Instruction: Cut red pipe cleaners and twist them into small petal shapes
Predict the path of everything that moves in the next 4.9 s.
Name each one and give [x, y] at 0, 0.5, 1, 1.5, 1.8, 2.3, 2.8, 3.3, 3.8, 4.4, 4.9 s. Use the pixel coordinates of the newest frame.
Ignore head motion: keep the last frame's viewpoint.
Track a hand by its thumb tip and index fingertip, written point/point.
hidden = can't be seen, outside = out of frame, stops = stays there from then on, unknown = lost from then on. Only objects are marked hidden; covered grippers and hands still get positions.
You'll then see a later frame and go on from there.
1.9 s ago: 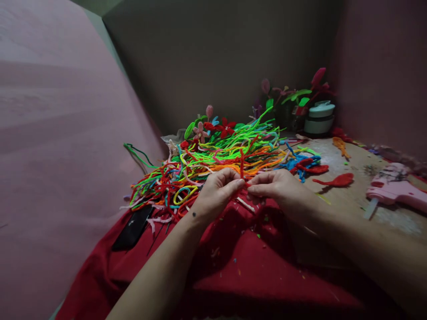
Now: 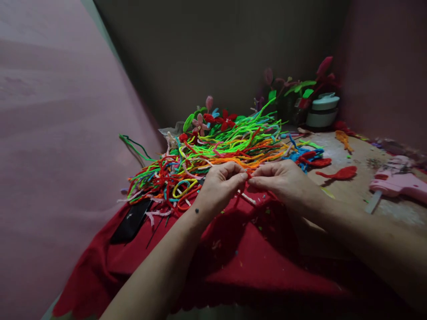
red pipe cleaner petal: [248, 178] [245, 177] [242, 181] [243, 184] [246, 184] [260, 169] [260, 170] [253, 171] [252, 176] [258, 187] [255, 175]
left hand: [250, 175]/[248, 180] [243, 172]/[243, 172] [242, 170]/[241, 179] [251, 171]/[241, 183] [257, 177]/[249, 184] [251, 179]/[256, 178] [258, 183]/[266, 186] [250, 182]/[257, 184] [246, 185]/[248, 189] [255, 190]/[260, 190] [258, 184]/[246, 182]
right hand: [249, 182]/[251, 189] [244, 185]/[252, 196] [241, 188]/[253, 199] [243, 181]/[245, 189] [244, 189]/[244, 188] [257, 171]/[259, 170] [254, 176]/[258, 172] [256, 183]/[260, 181] [256, 187]/[259, 189] [257, 188]/[261, 188] [254, 186]/[260, 186]

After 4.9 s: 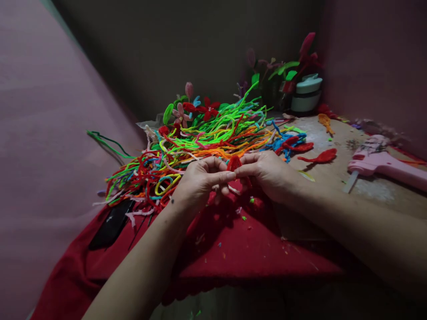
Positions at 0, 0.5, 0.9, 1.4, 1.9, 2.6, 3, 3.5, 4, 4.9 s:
red pipe cleaner petal: [234, 166] [232, 167] [236, 164] [237, 167] [232, 160] [232, 157] [231, 159] [231, 160] [232, 161] [237, 167]
left hand: [237, 176]/[227, 174] [240, 178]/[228, 178] [245, 176]/[232, 172] [239, 183]/[234, 180] [229, 167]/[228, 172] [231, 168]/[229, 170] [234, 169]/[233, 165] [235, 171]/[232, 169] [238, 172]/[239, 172] [238, 184]/[234, 186]
right hand: [234, 177]/[239, 177] [229, 172]/[235, 177] [234, 164]/[239, 167] [234, 166]/[238, 166] [233, 165]/[236, 168] [235, 154]/[242, 153] [234, 161]/[237, 162] [235, 167]/[236, 169] [233, 157]/[241, 167] [230, 160]/[238, 169]

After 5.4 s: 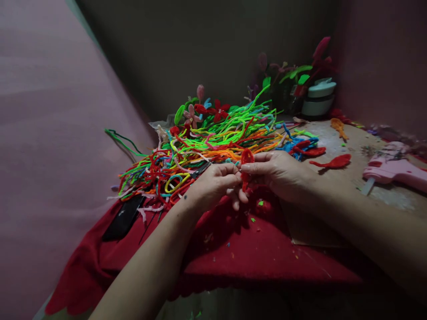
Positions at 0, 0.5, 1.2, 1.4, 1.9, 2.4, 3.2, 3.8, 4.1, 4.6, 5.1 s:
red pipe cleaner petal: [246, 165] [246, 168] [242, 172] [238, 173] [236, 180] [237, 179] [236, 178] [238, 184] [238, 188] [239, 180] [239, 184]
left hand: [245, 181]/[243, 181] [239, 195]/[252, 190] [239, 171]/[243, 167] [240, 166]/[238, 171] [237, 177]/[231, 176] [241, 173]/[236, 180] [236, 171]/[229, 177] [241, 184]/[235, 185] [243, 182]/[238, 182] [242, 172]/[239, 175] [240, 173]/[236, 179]
right hand: [241, 168]/[243, 173] [238, 174]/[244, 180] [236, 184]/[243, 193] [237, 183]/[247, 195] [236, 187]/[247, 196] [240, 180]/[248, 193] [244, 177]/[239, 183] [241, 188]/[240, 194] [239, 189]/[238, 196] [238, 186]/[247, 194] [235, 187]/[249, 194]

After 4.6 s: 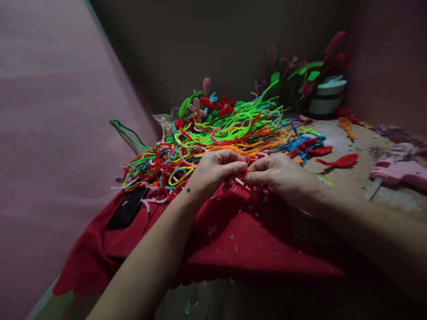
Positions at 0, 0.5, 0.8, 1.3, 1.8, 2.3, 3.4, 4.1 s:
red pipe cleaner petal: [244, 174] [245, 179] [246, 184] [252, 157] [253, 156] [255, 156] stops
left hand: [248, 167]/[245, 170] [246, 167]/[242, 174] [247, 167]/[242, 174] [253, 171]/[245, 180] [249, 159]/[244, 168] [257, 165]/[248, 172] [255, 165]/[245, 174] [253, 163]/[246, 164]
right hand: [243, 180]/[252, 189] [241, 181]/[255, 189] [243, 183]/[254, 189] [246, 162]/[260, 171] [245, 159]/[255, 169] [253, 151]/[258, 160] [256, 145]/[259, 159] [250, 162]/[256, 169]

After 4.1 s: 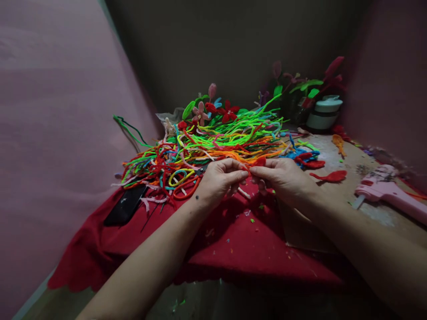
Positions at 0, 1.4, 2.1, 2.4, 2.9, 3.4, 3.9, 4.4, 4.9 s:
red pipe cleaner petal: [257, 164] [259, 160] [257, 162] [257, 163] [252, 167] [252, 161] [317, 151] [316, 170] [316, 170]
left hand: [253, 173]/[247, 173] [243, 162]/[245, 174] [253, 174]/[254, 188] [252, 178]/[251, 183] [253, 176]/[250, 180] [250, 171]/[250, 176] [318, 154]/[309, 162] [298, 146]/[288, 156] [210, 142]/[209, 148]
right hand: [250, 171]/[255, 179] [253, 164]/[265, 173] [253, 166]/[256, 174] [254, 165]/[253, 171] [255, 163]/[250, 169] [274, 145]/[258, 157] [235, 199]/[233, 200] [237, 204]/[235, 208] [228, 237]/[230, 239]

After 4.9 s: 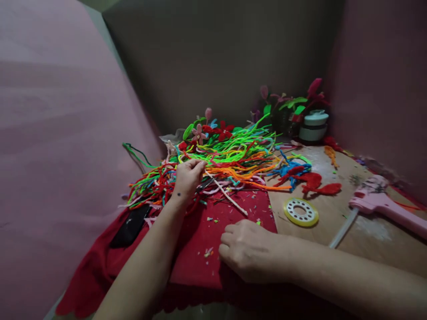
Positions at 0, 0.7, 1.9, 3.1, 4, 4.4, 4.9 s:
long red pipe cleaner: [231, 163] [231, 163] [228, 156] [227, 154] [264, 96] [241, 148] [240, 160]
left hand: [207, 162]/[206, 168] [219, 175]/[220, 176] [232, 156]/[232, 155] [232, 158]/[238, 160] [240, 162]/[241, 154] [214, 146]/[219, 147] [205, 148]/[208, 154]
right hand: [226, 256]/[228, 258] [225, 253]/[230, 257] [218, 250]/[228, 252] [229, 155]/[228, 155] [321, 84]/[330, 74] [281, 144]/[286, 143] [275, 153]/[282, 156]

